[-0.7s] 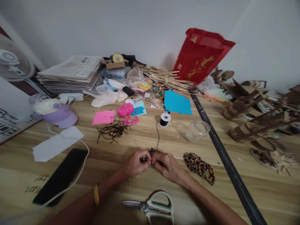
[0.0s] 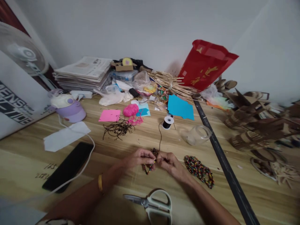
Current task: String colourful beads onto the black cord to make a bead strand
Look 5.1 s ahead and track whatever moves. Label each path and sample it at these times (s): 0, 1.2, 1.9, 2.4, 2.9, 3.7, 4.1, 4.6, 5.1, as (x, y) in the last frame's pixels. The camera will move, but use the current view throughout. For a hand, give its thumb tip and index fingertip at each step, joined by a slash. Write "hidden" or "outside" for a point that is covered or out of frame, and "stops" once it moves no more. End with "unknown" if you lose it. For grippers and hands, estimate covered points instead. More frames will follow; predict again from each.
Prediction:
colourful bead bracelet: (148, 167) (147, 161) (146, 163) (144, 165) (145, 161) (146, 162) (147, 165) stops
left hand: (155, 162)/(155, 163) (153, 155)/(152, 156) (155, 156)/(151, 159) (154, 157)/(151, 162) (153, 152)/(151, 155) (155, 154)/(151, 157) (156, 156)/(152, 159) stops

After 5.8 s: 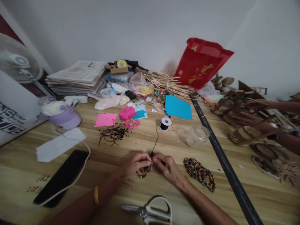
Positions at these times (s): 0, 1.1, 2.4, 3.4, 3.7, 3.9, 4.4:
colourful bead bracelet: (143, 172) (140, 162) (138, 161) (137, 162) (137, 163) (137, 161) (139, 159)
white-handled scissors: (146, 212) (147, 215) (157, 165) (156, 164) (156, 165) (155, 163) (156, 159)
left hand: (152, 164)/(151, 168) (146, 156)/(146, 151) (142, 152)/(141, 150) (144, 154)/(142, 153) (144, 154)/(142, 152) (144, 154)/(142, 153) (142, 151)/(142, 147)
right hand: (153, 162)/(153, 169) (154, 220)/(142, 208) (156, 181)/(153, 163) (153, 174)/(151, 164) (153, 173)/(150, 164) (152, 171)/(150, 164) (153, 166)/(152, 159)

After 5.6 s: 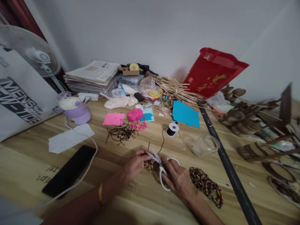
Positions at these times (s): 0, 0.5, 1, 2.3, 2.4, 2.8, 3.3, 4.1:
colourful bead bracelet: (149, 166) (149, 166) (149, 167) (153, 169) (153, 171) stops
white-handled scissors: (162, 165) (161, 165) (161, 165) (149, 196) stops
left hand: (152, 157)/(151, 155) (152, 157)/(152, 156) (152, 156)/(151, 155) (157, 165)/(156, 162) (158, 166)/(157, 164) (159, 164)/(157, 169) (160, 168)/(158, 171) (158, 163)/(159, 164)
right hand: (163, 172)/(161, 159) (162, 172)/(160, 159) (163, 173)/(160, 159) (157, 172)/(159, 166) (159, 169)/(159, 167) (159, 170)/(159, 167) (159, 168)/(159, 166) (162, 169)/(160, 169)

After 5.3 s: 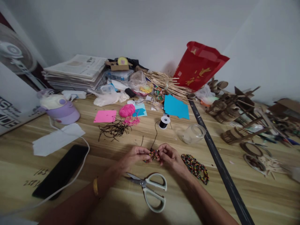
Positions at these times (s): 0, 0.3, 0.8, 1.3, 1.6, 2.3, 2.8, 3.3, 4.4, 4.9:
colourful bead bracelet: (153, 155) (150, 163) (186, 173) (203, 173) (200, 172) hidden hidden hidden hidden hidden
black cord from the spool: (156, 136) (156, 136) (156, 136) (156, 136) (156, 136) (156, 136) (157, 132) (149, 137) (149, 141) (157, 151)
left hand: (152, 158)/(152, 158) (153, 163)/(152, 160) (154, 160)/(151, 162) (153, 157)/(151, 159) (152, 156)/(150, 159) (146, 149)/(147, 151) (142, 154)/(144, 155) (139, 148)/(140, 150) (141, 172)/(138, 175) (161, 211)/(161, 216)
right hand: (159, 154)/(158, 152) (154, 157)/(154, 159) (192, 172)/(186, 170) (207, 168)/(203, 169) (205, 167)/(202, 165) (161, 156)/(157, 156) (154, 144)/(152, 146) unknown

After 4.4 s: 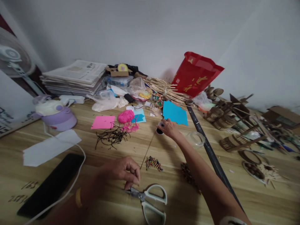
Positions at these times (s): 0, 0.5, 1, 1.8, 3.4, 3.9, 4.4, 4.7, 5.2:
white spool of black cord: (161, 128) (161, 126) (160, 126) (161, 129) (155, 124) stops
black cord from the spool: (148, 149) (157, 160) (161, 152) (163, 172) (218, 187) (227, 187) (196, 169) (173, 155) (174, 159)
left hand: (141, 186)/(138, 189) outside unknown
right hand: (159, 126)/(161, 120) (158, 130)/(162, 134) (160, 136)/(158, 140) (162, 144)/(161, 148) unknown

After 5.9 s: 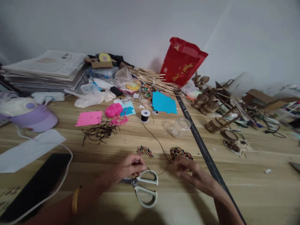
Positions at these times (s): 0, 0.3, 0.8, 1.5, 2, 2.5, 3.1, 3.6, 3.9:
black cord from the spool: (162, 148) (161, 148) (161, 148) (161, 147) (160, 147) (155, 160) (154, 167) stops
clear jar: (180, 127) (180, 127) (180, 127) (180, 127) (180, 127) (161, 144) (154, 148) (148, 147) (150, 145)
left hand: (150, 169)/(144, 172) (148, 173)/(143, 175) (146, 174)/(142, 177) (146, 173)/(141, 177) (144, 170)/(140, 173) (140, 165)/(139, 168) stops
right hand: (180, 168)/(179, 164) (202, 153)/(199, 152) (193, 151)/(190, 153) (171, 148)/(172, 147) (176, 133)/(182, 122) (168, 150)/(161, 134) (164, 148)/(147, 139) (156, 151)/(135, 142) (157, 152)/(136, 144)

